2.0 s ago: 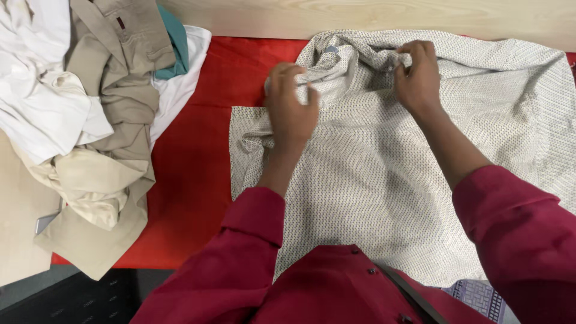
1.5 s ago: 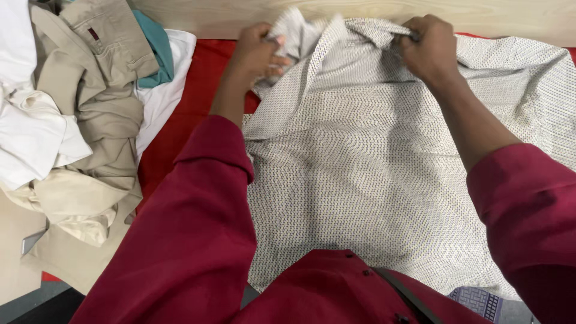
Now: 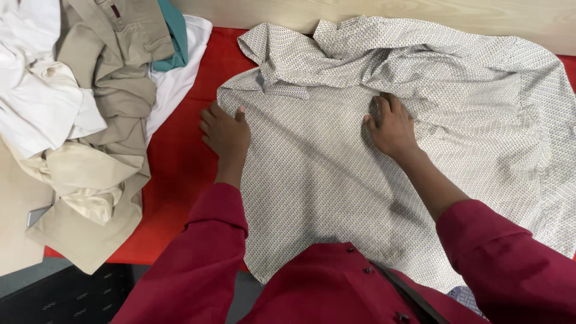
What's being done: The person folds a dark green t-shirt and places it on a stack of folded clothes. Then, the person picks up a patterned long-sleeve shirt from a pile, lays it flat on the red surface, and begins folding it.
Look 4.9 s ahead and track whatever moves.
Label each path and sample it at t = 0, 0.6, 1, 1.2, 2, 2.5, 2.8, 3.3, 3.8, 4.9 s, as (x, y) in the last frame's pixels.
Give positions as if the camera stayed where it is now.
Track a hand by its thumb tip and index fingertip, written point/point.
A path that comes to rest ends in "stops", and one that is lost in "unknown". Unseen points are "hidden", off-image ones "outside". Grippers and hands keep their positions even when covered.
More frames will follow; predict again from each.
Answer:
grey patterned long-sleeve shirt: (396, 144) (395, 148) (387, 149) (380, 146) (371, 167) (372, 187) (370, 188) (377, 184) (396, 176) (441, 162)
left hand: (241, 110)/(215, 106) (231, 106)/(226, 102) (227, 110)/(215, 117) (223, 112)/(205, 107) (237, 194)/(205, 167) (239, 241)/(225, 216) (226, 236)/(213, 221) (227, 243)/(211, 234) (326, 215)/(322, 202) (458, 209)/(448, 168)
right hand: (366, 117)/(379, 97) (360, 122)/(370, 104) (362, 124)/(370, 106) (342, 131)/(352, 109) (289, 211)/(291, 180) (286, 250)/(286, 219) (289, 263)/(287, 234) (295, 273)/(288, 244) (369, 236)/(370, 212) (558, 200)/(572, 182)

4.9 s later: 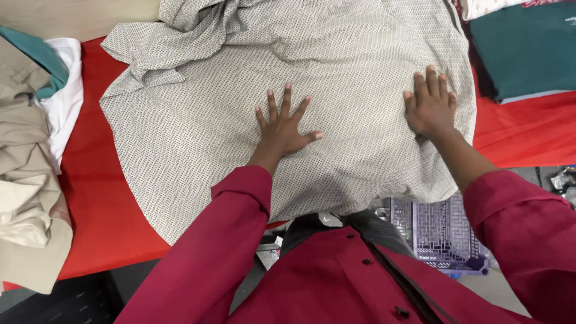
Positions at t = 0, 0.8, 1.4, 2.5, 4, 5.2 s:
grey patterned long-sleeve shirt: (297, 95) (312, 72) (334, 48) (324, 43) (303, 96) (286, 125)
left hand: (321, 135)/(307, 99) (457, 35)/(475, 34) (461, 47)/(458, 32) (465, 73)/(468, 43) (223, 149)/(206, 135) (368, 214)/(357, 200)
right hand: (403, 95)/(415, 73) (457, 86)/(456, 91) (467, 82)/(458, 87) (454, 125)/(457, 128) (414, 104)/(428, 82) (416, 203)/(412, 192)

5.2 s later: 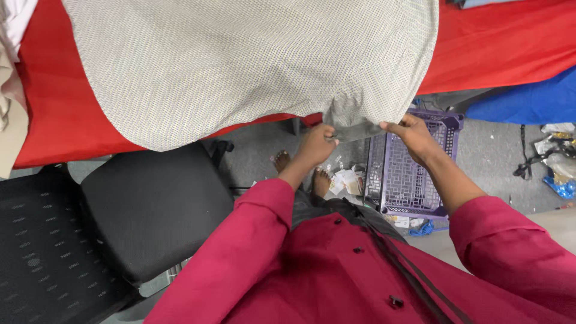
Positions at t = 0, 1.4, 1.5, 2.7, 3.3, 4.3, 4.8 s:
grey patterned long-sleeve shirt: (261, 40) (232, 2) (224, 4) (245, 32) (245, 22) outside outside
left hand: (338, 140)/(330, 128) (346, 99)/(351, 99) (333, 72)/(341, 88) (383, 103)/(376, 89) (391, 56)/(369, 19) (402, 0)/outside outside
right hand: (383, 125)/(382, 118) (354, 81)/(355, 65) (348, 100)/(343, 89) (422, 67)/(410, 74) (404, 87)/(400, 36) outside outside

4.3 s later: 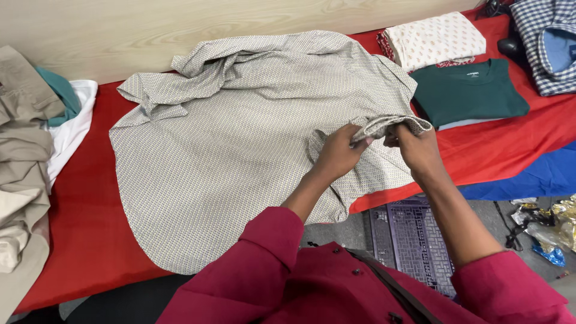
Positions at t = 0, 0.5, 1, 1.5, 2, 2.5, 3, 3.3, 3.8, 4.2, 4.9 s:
grey patterned long-sleeve shirt: (261, 140) (254, 126) (253, 117) (258, 109) (259, 109) (254, 106) (257, 101) (255, 110) (258, 99) (265, 105) (266, 102)
left hand: (372, 142)/(366, 134) (362, 123)/(364, 100) (349, 105)/(341, 91) (330, 96)/(328, 79) (335, 107)/(324, 104) (314, 109)/(322, 96) (314, 121)/(310, 115) (312, 132)/(309, 125) (308, 118)/(309, 111) (307, 114)/(297, 120) (297, 93)/(292, 100)
right hand: (395, 127)/(388, 129) (367, 124)/(368, 107) (352, 91)/(347, 74) (344, 87)/(340, 90) (343, 73)/(339, 76) (334, 104)/(327, 103) (335, 97)/(329, 94) (339, 93)/(333, 89) (333, 41)/(337, 17) (349, 74)/(356, 62) (343, 63)/(352, 67)

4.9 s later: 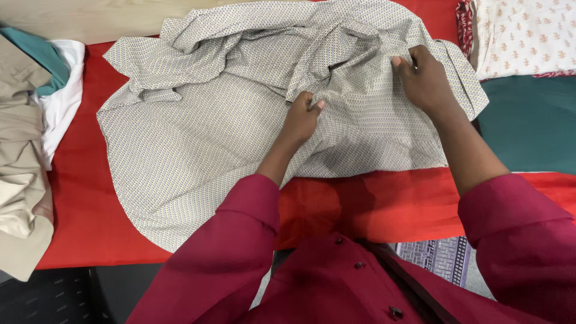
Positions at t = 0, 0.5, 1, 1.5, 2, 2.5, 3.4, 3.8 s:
grey patterned long-sleeve shirt: (284, 108) (269, 103) (270, 109) (272, 107) (275, 105) (243, 130) (224, 162) (223, 151)
left hand: (324, 102)/(318, 105) (298, 87)/(293, 90) (309, 92)/(299, 95) (313, 107)/(294, 101) (279, 172)/(266, 164) (267, 194)/(268, 183) (190, 239)/(198, 220) (173, 229)/(180, 215)
right hand: (398, 65)/(412, 66) (432, 117)/(439, 117) (428, 114)/(442, 109) (421, 114)/(435, 108) (415, 118)/(435, 104) (263, 201)/(241, 171) (214, 228)/(214, 224) (201, 228)/(202, 216)

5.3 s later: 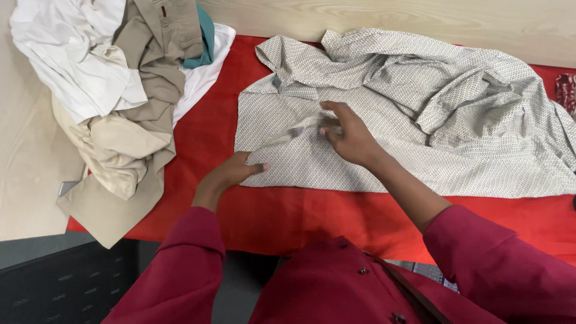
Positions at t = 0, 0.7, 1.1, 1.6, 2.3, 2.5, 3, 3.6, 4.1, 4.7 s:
grey patterned long-sleeve shirt: (400, 121) (389, 107) (385, 104) (383, 99) (395, 98) (408, 105) (390, 116) (395, 112) (397, 107) (395, 113)
left hand: (266, 167)/(262, 164) (236, 127)/(232, 130) (232, 120)/(214, 119) (257, 98)/(244, 96) (266, 98)/(265, 87) (326, 103)/(331, 93) (439, 106)/(437, 95) (446, 66)/(440, 59) (455, 90)/(469, 65) (506, 124)/(504, 118)
right hand: (318, 130)/(319, 110) (365, 146)/(364, 139) (375, 142)/(373, 145) (376, 118)/(383, 110) (404, 120)/(407, 109) (450, 126)/(454, 119) (507, 146)/(528, 133) (494, 153)/(507, 154) (533, 149)/(519, 174) (527, 190)/(530, 190)

